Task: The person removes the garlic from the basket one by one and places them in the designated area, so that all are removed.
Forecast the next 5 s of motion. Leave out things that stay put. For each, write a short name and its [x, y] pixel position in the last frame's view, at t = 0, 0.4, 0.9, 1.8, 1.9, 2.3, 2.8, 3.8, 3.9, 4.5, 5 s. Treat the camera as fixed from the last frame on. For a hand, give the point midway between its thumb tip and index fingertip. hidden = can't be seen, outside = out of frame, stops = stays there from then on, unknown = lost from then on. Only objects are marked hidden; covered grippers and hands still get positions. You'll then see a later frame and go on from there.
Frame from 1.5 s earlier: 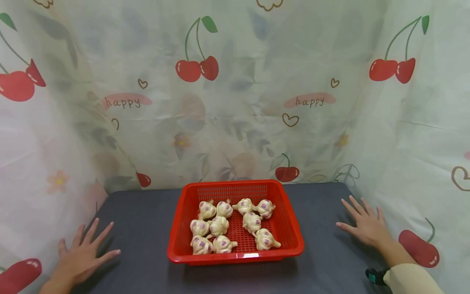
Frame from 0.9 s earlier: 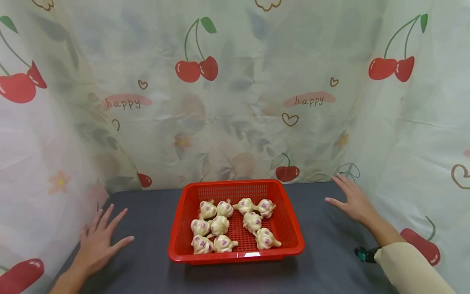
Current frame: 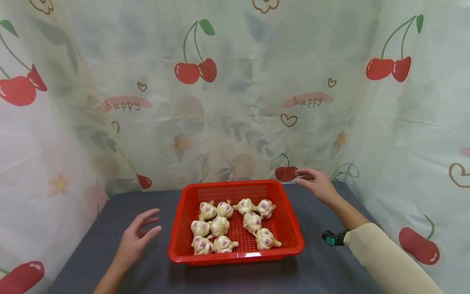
garlic bulb: [265, 208] [265, 208] [265, 208] [258, 208] [258, 208] [259, 205] [260, 197] [282, 183] [283, 183] [294, 184] [298, 190]
left hand: [162, 215] [176, 216] [182, 216] [185, 219] stops
right hand: [293, 175] [274, 176] [258, 184] [256, 208] [256, 208] [256, 202] [258, 194] [279, 180] [281, 181] [290, 182] [294, 189]

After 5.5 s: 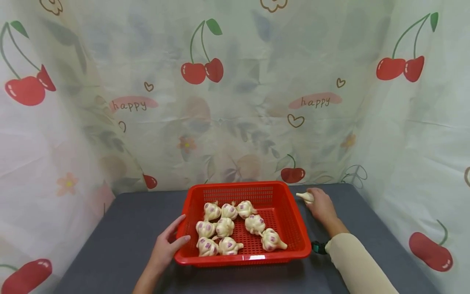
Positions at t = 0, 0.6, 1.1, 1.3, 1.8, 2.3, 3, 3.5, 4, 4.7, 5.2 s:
garlic bulb: [255, 225] [255, 225] [255, 225] [255, 225] [255, 225] [255, 225] [255, 225] [254, 225] [256, 223] [265, 212] [274, 202]
right hand: [304, 195] [304, 192] [304, 189] [304, 186] [297, 174] [281, 173] [257, 202] [250, 219] [252, 220] [261, 207] [271, 198]

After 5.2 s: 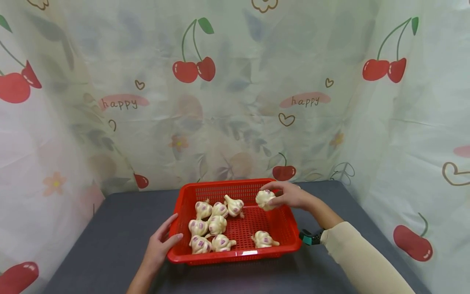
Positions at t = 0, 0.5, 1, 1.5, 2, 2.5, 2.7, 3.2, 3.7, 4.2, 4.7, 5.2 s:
garlic bulb: [266, 199] [281, 191] [294, 189] [304, 198] [309, 203] [313, 197] [313, 196] [314, 192] stops
right hand: [263, 195] [278, 186] [292, 186] [301, 195] [307, 200] [311, 195] [311, 193] [313, 192] [314, 187] [303, 172] [288, 158] [267, 158]

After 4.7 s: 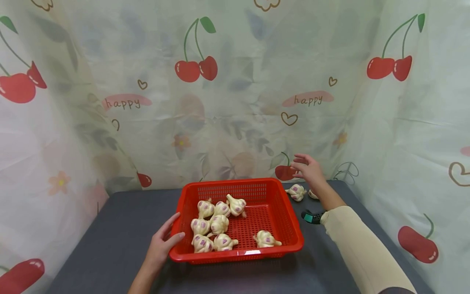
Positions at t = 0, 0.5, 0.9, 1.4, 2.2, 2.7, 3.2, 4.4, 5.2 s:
garlic bulb: [237, 206] [237, 206] [237, 206] [237, 206] [236, 207] [240, 202] [250, 191] [282, 174] [302, 189]
right hand: [290, 158] [270, 157] [255, 167] [242, 186] [235, 206] [239, 199] [248, 188] [280, 171] [300, 186]

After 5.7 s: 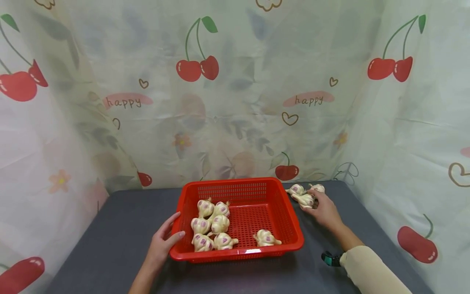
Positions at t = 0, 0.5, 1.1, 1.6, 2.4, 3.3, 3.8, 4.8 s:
garlic bulb: [265, 238] [265, 238] [265, 238] [265, 238] [265, 238] [265, 238] [264, 239] [265, 215]
right hand: [303, 198] [304, 199] [304, 197] [297, 182] [267, 178] [248, 220] [257, 237] [262, 210]

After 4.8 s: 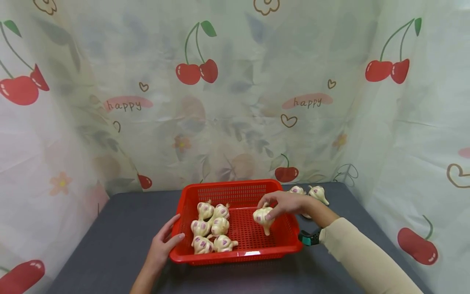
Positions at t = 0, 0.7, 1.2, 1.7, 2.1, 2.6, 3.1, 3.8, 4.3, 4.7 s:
garlic bulb: [264, 216] [283, 189] [314, 181] [332, 194] [333, 203] [331, 208] stops
right hand: [262, 212] [282, 186] [312, 179] [330, 190] [332, 200] [330, 205] [330, 202] [325, 179] [303, 169] [279, 165]

